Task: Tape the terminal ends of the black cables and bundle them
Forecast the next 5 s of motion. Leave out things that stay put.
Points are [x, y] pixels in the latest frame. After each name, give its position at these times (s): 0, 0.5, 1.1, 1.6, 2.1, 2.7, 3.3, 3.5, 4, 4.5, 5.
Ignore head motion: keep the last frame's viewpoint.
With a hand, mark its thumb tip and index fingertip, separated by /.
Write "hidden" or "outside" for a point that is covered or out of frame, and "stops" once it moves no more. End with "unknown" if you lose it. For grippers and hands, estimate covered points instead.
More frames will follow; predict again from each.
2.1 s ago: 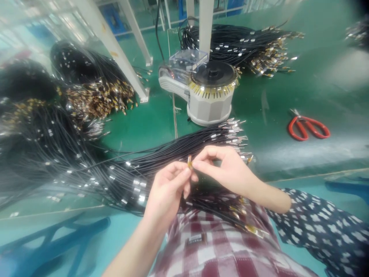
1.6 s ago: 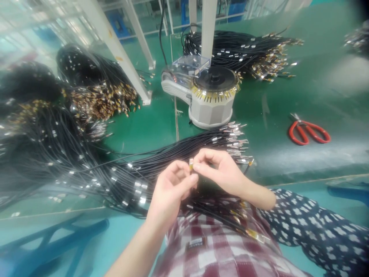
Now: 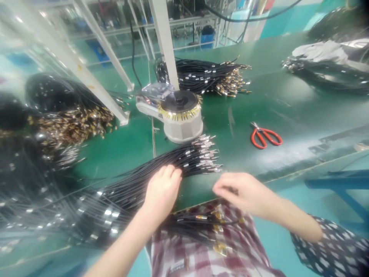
large bundle of black cables with silver terminals: [144, 178] [144, 178] [144, 178] [144, 178] [152, 177] [144, 178] [140, 182] [136, 185] [137, 186] [146, 174] [152, 173]
left hand: [177, 177]/[180, 176] [178, 178]/[181, 179] [189, 187]/[191, 193] [195, 207]/[197, 199] [191, 174]/[195, 167] [185, 166]/[187, 165] [170, 180]/[175, 169] [166, 185]/[168, 164] [160, 188]/[163, 177] [145, 186]/[156, 176] [149, 185]/[147, 188]
right hand: [216, 191]/[215, 199] [208, 166]/[206, 166] [208, 173]/[206, 169] [200, 183]/[204, 187] [230, 163]/[229, 167] [229, 158]/[228, 163] [218, 160]/[218, 163] [217, 162]/[218, 164] [217, 165]/[217, 166] stops

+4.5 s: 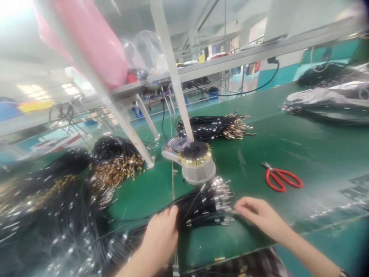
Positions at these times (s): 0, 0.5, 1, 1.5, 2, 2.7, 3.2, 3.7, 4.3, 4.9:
large bundle of black cables with silver terminals: [167, 215] [173, 215] [181, 213] stops
small bunch of black cables: hidden [176, 209] [147, 187] [141, 189] [144, 196] [121, 209] [96, 225] [111, 225] [130, 216] [129, 204]
left hand: [167, 229]/[177, 218] [172, 226]/[170, 229] [152, 199]/[148, 210] [152, 202]/[145, 215] [149, 204]/[153, 213] [118, 208]/[133, 212] [56, 232]/[73, 209] [52, 211]/[62, 205] [107, 220]/[119, 208] [133, 196]/[138, 190]
right hand: [235, 206]/[237, 214] [235, 206]/[236, 213] [214, 223]/[212, 225] [211, 266]/[216, 271] [192, 219]/[182, 210] [127, 249]/[131, 211] [106, 232]/[126, 241] [120, 241]/[136, 253] [132, 236]/[140, 254] [124, 245]/[133, 271]

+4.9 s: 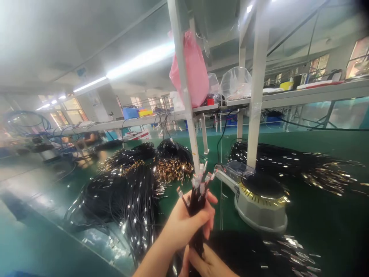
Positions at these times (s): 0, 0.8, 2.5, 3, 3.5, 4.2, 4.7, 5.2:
small bunch of black cables: [197, 209] [235, 265] hidden hidden [225, 253] [227, 265] [227, 267] [231, 267]
strip of yellow tape: hidden hidden hidden [282, 176] [288, 179] [254, 254] [253, 259] [263, 271]
left hand: [214, 207]/[212, 201] [256, 265]/[255, 269] unknown
right hand: [187, 248]/outside [248, 247]/[245, 252] [274, 176]/[273, 175] [280, 172]/[279, 171] [282, 188]/[281, 185] [257, 264]/outside [261, 262]/[254, 269] outside/[260, 275]

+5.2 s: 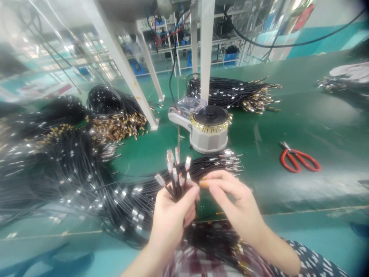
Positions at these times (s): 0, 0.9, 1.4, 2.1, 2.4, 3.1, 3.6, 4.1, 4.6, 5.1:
small bunch of black cables: [178, 192] [185, 194] [186, 194] [184, 194] [183, 193] [178, 193] [177, 193] [180, 191] stops
black cable with metal terminal: [189, 182] [201, 183] [200, 183] [199, 182] [198, 182] stops
left hand: [199, 185]/[194, 189] [206, 190]/[198, 176] [208, 190]/[199, 176] [206, 190]/[196, 176] [200, 183]/[199, 178] [201, 189]/[195, 189] [200, 187]/[195, 187] [199, 187]/[194, 180] [201, 189]/[198, 181] [200, 186]/[198, 184]
right hand: [210, 185]/[200, 187] [206, 187]/[209, 193] [204, 185]/[209, 194] [202, 183]/[207, 193] [200, 183]/[207, 196] [207, 179]/[201, 185] [202, 182]/[205, 193] [205, 184]/[207, 192] [201, 184]/[206, 192] [201, 183]/[205, 190]

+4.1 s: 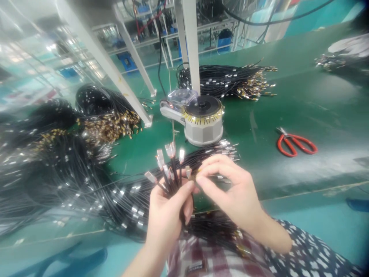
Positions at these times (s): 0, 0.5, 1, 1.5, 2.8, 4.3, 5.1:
strip of yellow tape: [193, 175] [193, 175] [192, 174] [191, 175] [194, 171] [202, 175] [197, 176]
left hand: [193, 180]/[188, 174] [195, 182]/[192, 174] [194, 180]/[192, 177] [191, 180]/[189, 176] [198, 183]/[197, 189] [200, 181]/[193, 170] [201, 184]/[193, 172]
right hand: [198, 177]/[201, 184] [195, 177]/[199, 185] [194, 176]/[199, 183] [196, 175]/[197, 181] [193, 179]/[196, 185] [204, 176]/[217, 175] [198, 175]/[213, 176]

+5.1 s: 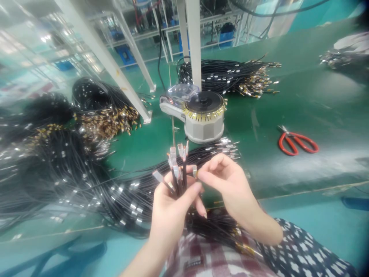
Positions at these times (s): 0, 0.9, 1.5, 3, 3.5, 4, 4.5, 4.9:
small bunch of black cables: [178, 186] [177, 185] [177, 186] [183, 182] [181, 183] [185, 179] stops
left hand: [201, 182]/[193, 169] [198, 178]/[193, 173] [200, 181]/[194, 184] [202, 180]/[198, 180] [200, 179]/[199, 183] [200, 177]/[200, 186] [203, 178]/[202, 186] [206, 177]/[204, 181]
right hand: [198, 173]/[214, 174] [197, 176]/[211, 178] [201, 175]/[211, 175] [197, 175]/[204, 180] [196, 176]/[201, 179] [197, 167]/[201, 172] [199, 173]/[204, 178] [202, 176]/[202, 178]

